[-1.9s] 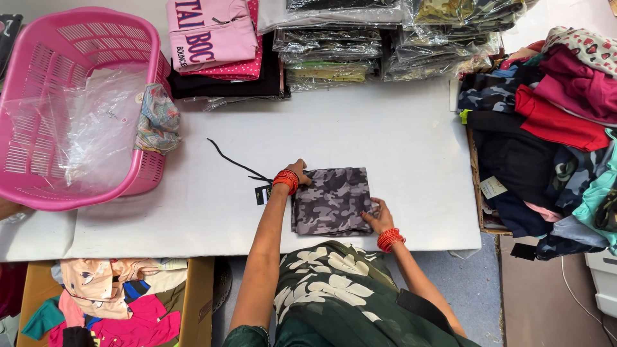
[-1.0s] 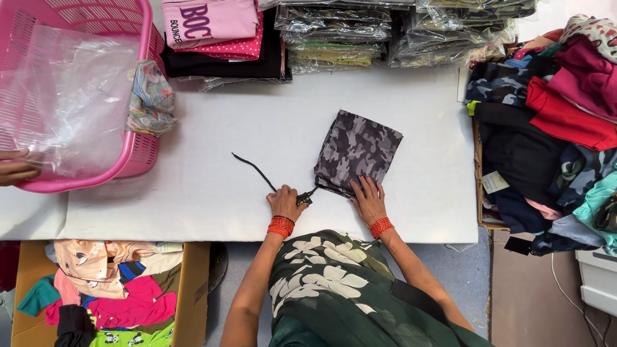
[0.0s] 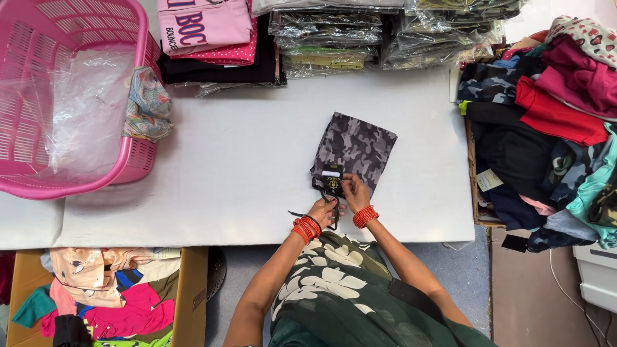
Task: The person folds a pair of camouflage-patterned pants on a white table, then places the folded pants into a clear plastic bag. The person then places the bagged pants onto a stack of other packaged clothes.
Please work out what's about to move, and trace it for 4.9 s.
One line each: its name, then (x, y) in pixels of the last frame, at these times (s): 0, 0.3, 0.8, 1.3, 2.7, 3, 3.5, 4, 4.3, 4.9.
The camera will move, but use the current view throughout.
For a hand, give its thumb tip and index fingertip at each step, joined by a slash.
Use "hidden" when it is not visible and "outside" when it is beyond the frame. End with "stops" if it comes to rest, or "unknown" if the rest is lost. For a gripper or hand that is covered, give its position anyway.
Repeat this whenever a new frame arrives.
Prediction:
grey camouflage pants: (354, 156) (354, 158) (354, 156) (354, 156) (344, 163) (349, 170) (285, 140) outside (221, 10) (214, 3)
left hand: (335, 199)/(335, 201) (312, 208)/(311, 207) (317, 164)/(305, 150) (317, 173)/(304, 163) (334, 185)/(327, 188) (334, 188)/(320, 183) (260, 145)/(250, 141) outside (191, 13)/outside (186, 5)/outside
right hand: (342, 182)/(341, 177) (349, 173)/(350, 166) (346, 173)/(353, 160) (340, 185)/(348, 164) (359, 140)/(362, 129) (366, 150)/(366, 139) (312, 134)/(316, 126) outside (261, 23)/outside (256, 36)/(261, 19)

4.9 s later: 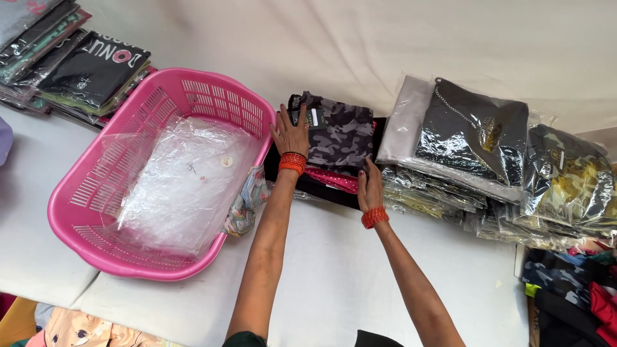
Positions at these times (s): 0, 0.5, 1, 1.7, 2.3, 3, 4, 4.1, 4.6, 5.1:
grey camouflage pants: (334, 132) (327, 131) (327, 131) (327, 131) (327, 131) (327, 131) (327, 131) (327, 131) (327, 121) (329, 121)
clear plastic bag: hidden hidden hidden hidden (145, 144) (125, 167) (309, 271) (308, 269) (310, 256) (313, 259)
left hand: (307, 125)/(304, 105) (332, 278)/(324, 256) (216, 197)/(211, 179) (198, 244)/(218, 196) (141, 159)/(140, 157) (166, 161)/(154, 149) (347, 271)/(333, 246) (333, 268)/(326, 250) (322, 284)/(324, 275) (325, 283)/(326, 276)
right hand: (361, 170)/(369, 157) (392, 305)/(396, 286) (391, 299)/(395, 281) (388, 298)/(393, 284) (388, 306)/(395, 290) (388, 300)/(395, 286) (357, 166)/(364, 159) (351, 157)/(358, 157) (354, 140)/(357, 151) (347, 137)/(360, 139)

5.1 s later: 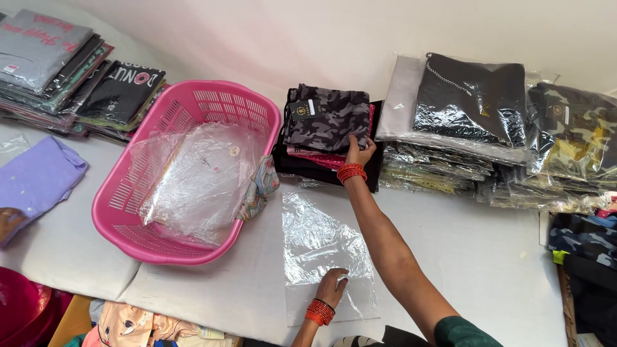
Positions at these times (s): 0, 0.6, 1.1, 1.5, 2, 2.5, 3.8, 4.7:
grey camouflage pants: (328, 119) (339, 136) (401, 280) (443, 321) (431, 301) (443, 303) (444, 303) (440, 299)
clear plastic bag: (328, 254) (325, 270) stops
left hand: (345, 279)/(345, 272) (351, 272)/(354, 266) (335, 255)/(351, 243) (359, 303)/(379, 292) (366, 296)/(370, 301) (372, 335)/(380, 329) (405, 333)/(400, 312) (391, 317)/(376, 296)
right hand: (350, 133)/(364, 134) (359, 145)/(356, 145) (415, 254)/(408, 248) (450, 273)/(443, 269) (428, 303)/(445, 288) (410, 324)/(411, 306) (422, 330)/(412, 314) (400, 310)/(400, 293)

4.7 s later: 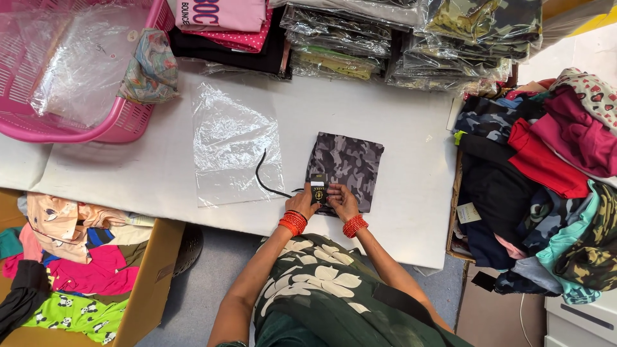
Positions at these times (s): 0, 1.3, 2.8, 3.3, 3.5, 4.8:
grey camouflage pants: (344, 172) (345, 176) (356, 168) (362, 181) stops
clear plastic bag: (237, 144) (237, 144) (245, 156) (245, 151) (239, 144) (245, 149)
left hand: (319, 205)/(307, 188) (346, 201)/(333, 198) (299, 204)/(283, 175) (274, 199)/(279, 191) (278, 183)/(275, 182) (291, 187)/(283, 192)
right hand: (329, 199)/(330, 185) (325, 218)/(342, 189) (366, 201)/(366, 178) (372, 214)/(371, 190) stops

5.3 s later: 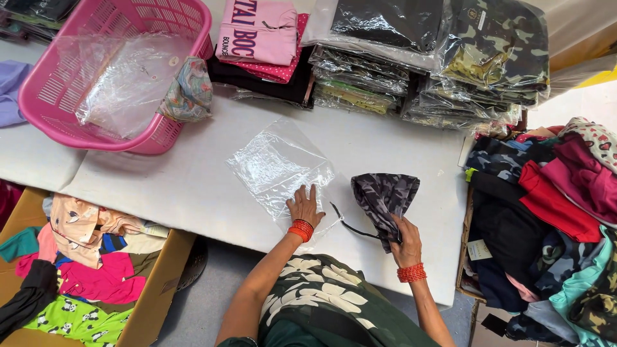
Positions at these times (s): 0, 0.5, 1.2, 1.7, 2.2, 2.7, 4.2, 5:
grey camouflage pants: (385, 203) (330, 205) (335, 208) (328, 197) (305, 190) (296, 183) stops
clear plastic bag: (284, 176) (280, 166) (296, 168) (305, 174) (296, 180) (292, 182) (299, 181) (304, 185)
left hand: (320, 214)/(312, 185) (308, 189)/(310, 181) (324, 191)/(328, 179) (342, 206)/(348, 195) (346, 214)/(349, 199) (341, 211)/(345, 198) (345, 232)/(347, 213) (304, 206)/(297, 189)
right hand: (391, 238)/(394, 215) (356, 239)/(350, 219) (363, 240)/(346, 221) (361, 235)/(340, 217) (329, 217)/(320, 205) (328, 214)/(317, 187) (328, 183)/(330, 172) (336, 195)/(343, 185)

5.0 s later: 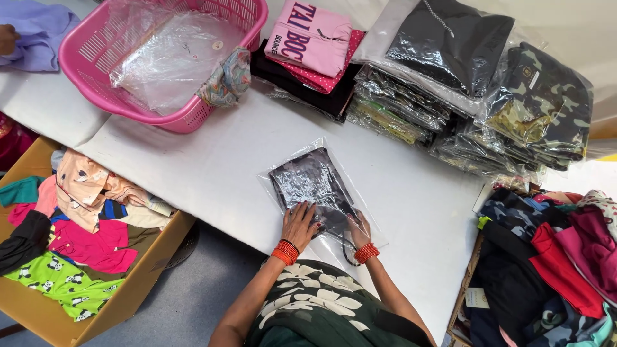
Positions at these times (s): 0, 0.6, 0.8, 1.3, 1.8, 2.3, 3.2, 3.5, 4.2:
grey camouflage pants: (312, 191) (309, 189) (307, 186) (309, 194) (309, 194) (313, 202) (321, 187) (445, 82) (467, 55)
clear plastic bag: (320, 200) (319, 200) (317, 199) (318, 204) (318, 204) (318, 212) (318, 212) (420, 105) (458, 48)
left hand: (318, 223)/(313, 204) (325, 232)/(328, 209) (312, 243)/(316, 223) (314, 251)/(320, 230) (301, 234)/(290, 214) (298, 233)/(295, 231) (289, 185)/(290, 175) (346, 30)/(366, 16) (396, 65)/(399, 65)
right hand: (348, 216)/(356, 208) (306, 231)/(310, 205) (307, 237)/(310, 221) (348, 246)/(352, 223) (373, 213)/(383, 205) (341, 216)/(345, 212) (353, 202)/(357, 202) (449, 131)/(463, 121) (443, 70)/(444, 74)

